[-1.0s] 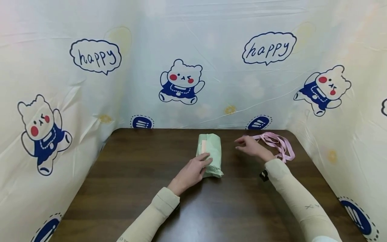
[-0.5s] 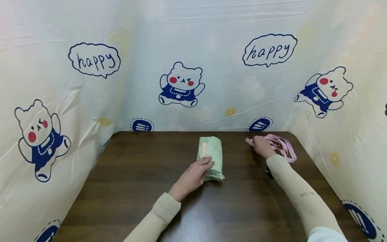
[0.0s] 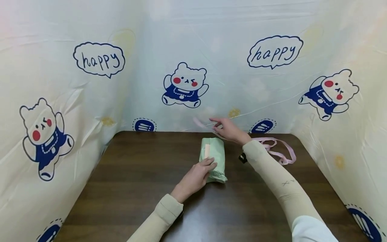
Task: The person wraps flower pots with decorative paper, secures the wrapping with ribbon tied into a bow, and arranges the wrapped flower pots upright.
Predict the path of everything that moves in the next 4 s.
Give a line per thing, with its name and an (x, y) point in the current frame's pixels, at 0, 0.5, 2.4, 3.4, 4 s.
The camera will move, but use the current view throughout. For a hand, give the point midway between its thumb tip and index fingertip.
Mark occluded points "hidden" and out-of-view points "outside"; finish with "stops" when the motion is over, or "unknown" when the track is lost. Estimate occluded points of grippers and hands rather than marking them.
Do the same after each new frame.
pink ribbon: (270, 146) (253, 146) (195, 145) (199, 148) (199, 148)
left hand: (208, 169) (207, 168) (128, 143) (145, 143) (205, 167)
right hand: (207, 125) (207, 153) (204, 166) stops

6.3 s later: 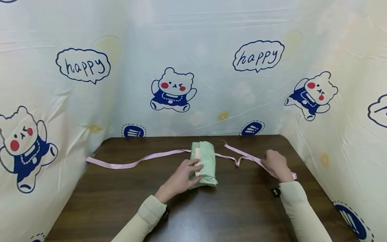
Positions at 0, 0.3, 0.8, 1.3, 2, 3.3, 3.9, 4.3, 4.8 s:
flower pot wrapped in green paper: (204, 163) (204, 164) (205, 163) (208, 152) (213, 144) (203, 165) (213, 164) stops
left hand: (197, 173) (197, 173) (196, 172) (201, 162) (206, 151) (196, 175) (205, 173) (206, 175) (207, 177)

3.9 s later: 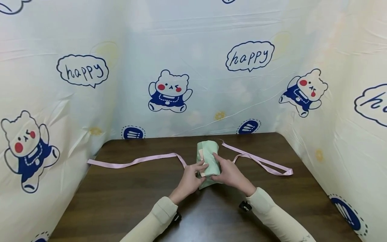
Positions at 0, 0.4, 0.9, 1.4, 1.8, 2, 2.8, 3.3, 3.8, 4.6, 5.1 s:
pink ribbon: (184, 163) (184, 163) (184, 163) (184, 163) (225, 164) (225, 165) (225, 164) (227, 164) (222, 158) (210, 160) (206, 158)
right hand: (206, 165) (205, 166) (205, 166) (228, 151) (244, 157) (243, 159) (246, 151) (226, 137) (189, 142) (209, 160) (202, 172)

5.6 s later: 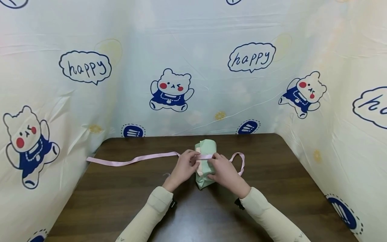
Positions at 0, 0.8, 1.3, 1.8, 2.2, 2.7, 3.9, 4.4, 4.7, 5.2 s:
pink ribbon: (205, 157) (189, 160) (183, 160) (183, 167) (184, 167) hidden (193, 168) (196, 146) (196, 146) (213, 157)
left hand: (194, 159) (165, 162) (136, 165) (116, 170) (119, 160) unknown
right hand: (202, 171) (202, 170) (202, 170) (201, 170) (201, 171) (201, 171) (202, 171) (201, 171) (203, 171) (217, 150)

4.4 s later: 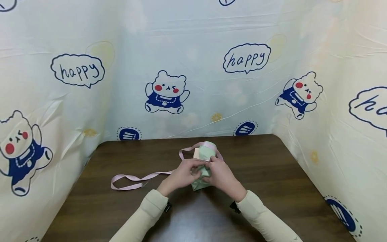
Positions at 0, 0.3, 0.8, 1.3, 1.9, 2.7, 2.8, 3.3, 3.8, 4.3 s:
pink ribbon: (192, 148) (192, 148) (209, 160) (211, 160) (210, 163) (208, 163) stops
left hand: (198, 168) (203, 170) (207, 175) (208, 175) (206, 174) (203, 173) unknown
right hand: (197, 174) (199, 173) (213, 153) (218, 160) (256, 172) (211, 172) (211, 171) (215, 171) (217, 171) (212, 173)

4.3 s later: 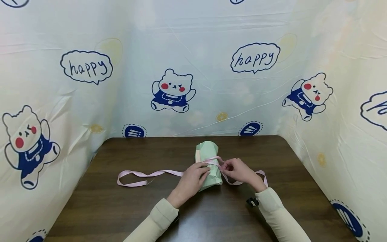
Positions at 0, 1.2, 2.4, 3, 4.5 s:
right hand: (217, 173) (212, 158) (214, 159) (223, 157) (234, 163)

